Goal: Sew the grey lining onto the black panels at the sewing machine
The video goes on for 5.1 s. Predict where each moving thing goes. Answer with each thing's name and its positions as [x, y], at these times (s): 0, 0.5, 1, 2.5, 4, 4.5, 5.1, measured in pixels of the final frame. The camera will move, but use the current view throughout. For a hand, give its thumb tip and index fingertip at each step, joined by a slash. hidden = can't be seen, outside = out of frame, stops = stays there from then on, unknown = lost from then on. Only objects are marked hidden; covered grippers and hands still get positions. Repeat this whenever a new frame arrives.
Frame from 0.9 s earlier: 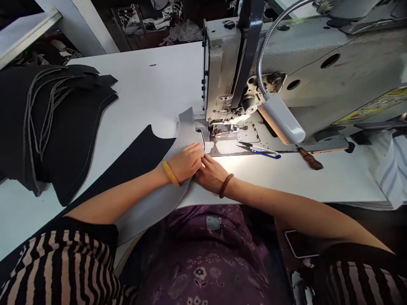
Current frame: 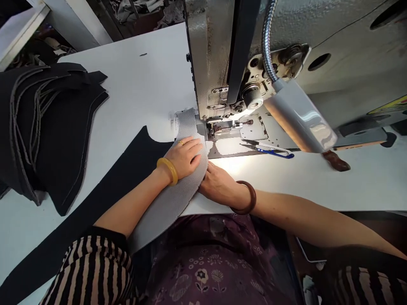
black panel with orange piping: [118, 174] [121, 175] [122, 176] [133, 162] [140, 154] [145, 151] [143, 188]
grey lining piece: [175, 191] [175, 190] [175, 189] [179, 178] [175, 148] [182, 136] [180, 138]
left hand: [198, 154]/[202, 146] [198, 154]/[203, 147] [197, 154]/[203, 145] [207, 146]/[212, 140] [200, 161]/[210, 151] [200, 153]/[206, 148] [201, 159]/[208, 150]
right hand: [198, 178]/[193, 176] [198, 178]/[194, 176] [200, 177]/[196, 176] [208, 173]/[208, 175] [208, 177]/[195, 170] [207, 174]/[196, 166] [202, 185]/[197, 167]

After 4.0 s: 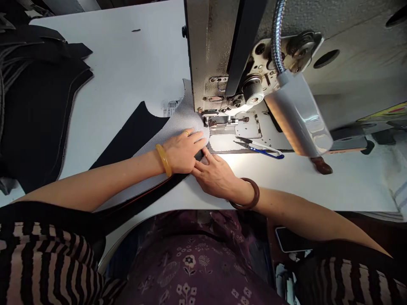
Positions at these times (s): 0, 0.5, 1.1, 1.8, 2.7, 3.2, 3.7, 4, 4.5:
black panel with orange piping: [127, 144] [133, 141] [129, 181] [136, 190] [149, 198] [159, 193] [161, 188] [163, 189] [162, 181]
grey lining piece: [167, 140] [174, 128] [172, 130] [177, 128] [177, 116] [176, 107] [177, 101] [178, 99] [178, 91]
left hand: [192, 155]/[203, 146] [192, 148]/[199, 143] [194, 154]/[201, 145] [198, 155]/[203, 145] [199, 155]/[203, 143] [196, 153]/[203, 145] [196, 154]/[198, 156] stops
right hand: [198, 172]/[186, 165] [198, 170]/[188, 161] [192, 180]/[189, 162] [195, 185]/[190, 166] [198, 193]/[190, 164] [196, 204]/[190, 173] [192, 201]/[190, 177] [193, 188]/[191, 168] [190, 192]/[190, 174]

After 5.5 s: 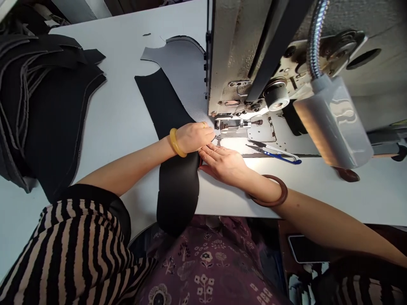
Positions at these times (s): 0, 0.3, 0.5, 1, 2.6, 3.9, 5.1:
black panel with orange piping: hidden hidden hidden hidden hidden [136, 228] [161, 170]
grey lining piece: [60, 127] [60, 127] [60, 127] [60, 127] [60, 127] [60, 127] [42, 138]

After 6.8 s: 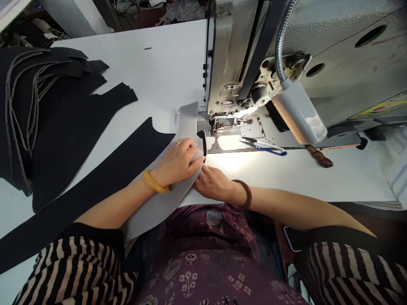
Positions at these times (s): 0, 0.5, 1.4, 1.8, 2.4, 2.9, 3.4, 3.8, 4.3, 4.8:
black panel with orange piping: [121, 165] [119, 166] [130, 157] [132, 155] [135, 154] [137, 152] [138, 152] [143, 146] [148, 143] [153, 141]
grey lining piece: [169, 191] [173, 187] [178, 177] [181, 173] [188, 170] [188, 169] [188, 170] [184, 149] [185, 142] [189, 134]
left hand: [200, 157]/[197, 156] [198, 153]/[204, 148] [203, 146]/[206, 145] [202, 146]/[206, 141] [212, 141]/[213, 140] [211, 139]/[213, 138] [211, 139]/[212, 138] [198, 172]/[210, 161] [196, 162]/[208, 159] [200, 154]/[210, 150]
right hand: [196, 177]/[193, 177] [194, 178]/[193, 174] [202, 169]/[199, 171] [202, 168]/[201, 172] [216, 160]/[215, 164] [213, 162]/[212, 167] [212, 163]/[213, 168] [205, 168]/[202, 170] [206, 167]/[199, 164] [207, 163]/[200, 156]

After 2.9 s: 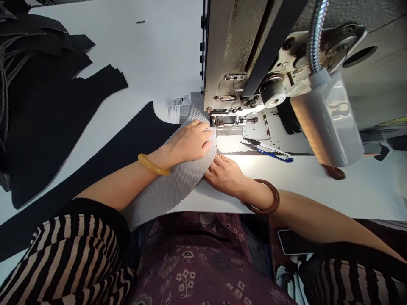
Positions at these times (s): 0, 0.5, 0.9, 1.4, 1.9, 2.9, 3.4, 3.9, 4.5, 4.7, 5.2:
black panel with orange piping: [121, 152] [122, 152] [127, 146] [132, 142] [138, 141] [133, 179] [133, 192] [138, 197] [147, 199] [150, 199] [161, 192]
grey lining piece: [178, 174] [178, 174] [174, 150] [175, 143] [180, 134] [177, 132] [179, 131] [182, 128] [184, 120] [185, 118] [183, 108]
left hand: [208, 139]/[210, 137] [208, 139]/[209, 137] [190, 177]/[204, 165] [188, 166]/[202, 162] [194, 156]/[206, 152] [201, 160]/[206, 146] [204, 158]/[208, 150] [201, 159]/[208, 145] [199, 162]/[208, 144] [203, 160]/[207, 149] [204, 156]/[207, 150]
right hand: [208, 166]/[207, 170] [207, 167]/[208, 171] [199, 172]/[196, 172] [200, 171]/[193, 166] [201, 166]/[194, 158] [200, 172]/[194, 160] [204, 172]/[195, 164] [202, 177]/[195, 165] [203, 184]/[194, 164] [206, 180]/[196, 162] [205, 182]/[195, 171]

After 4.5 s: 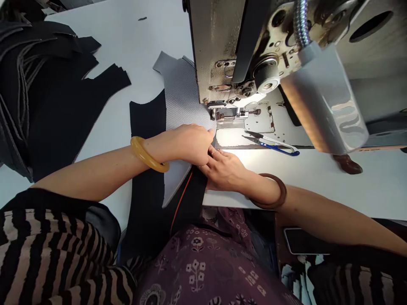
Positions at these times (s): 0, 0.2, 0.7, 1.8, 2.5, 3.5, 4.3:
black panel with orange piping: [148, 191] [150, 191] [161, 185] [165, 183] [167, 173] [175, 155] [180, 155]
grey lining piece: [183, 114] [183, 112] [181, 101] [181, 85] [182, 76] [180, 58] [178, 54]
left hand: [198, 156]/[208, 138] [201, 154]/[207, 143] [203, 149]/[207, 144] [203, 145]/[207, 145] [202, 139]/[199, 147] [205, 129]/[207, 128] [205, 123]/[205, 125]
right hand: [204, 179]/[194, 158] [207, 175]/[196, 156] [204, 176]/[194, 165] [196, 183]/[194, 167] [194, 180]/[195, 168] [195, 161]/[193, 151] [199, 156]/[192, 148]

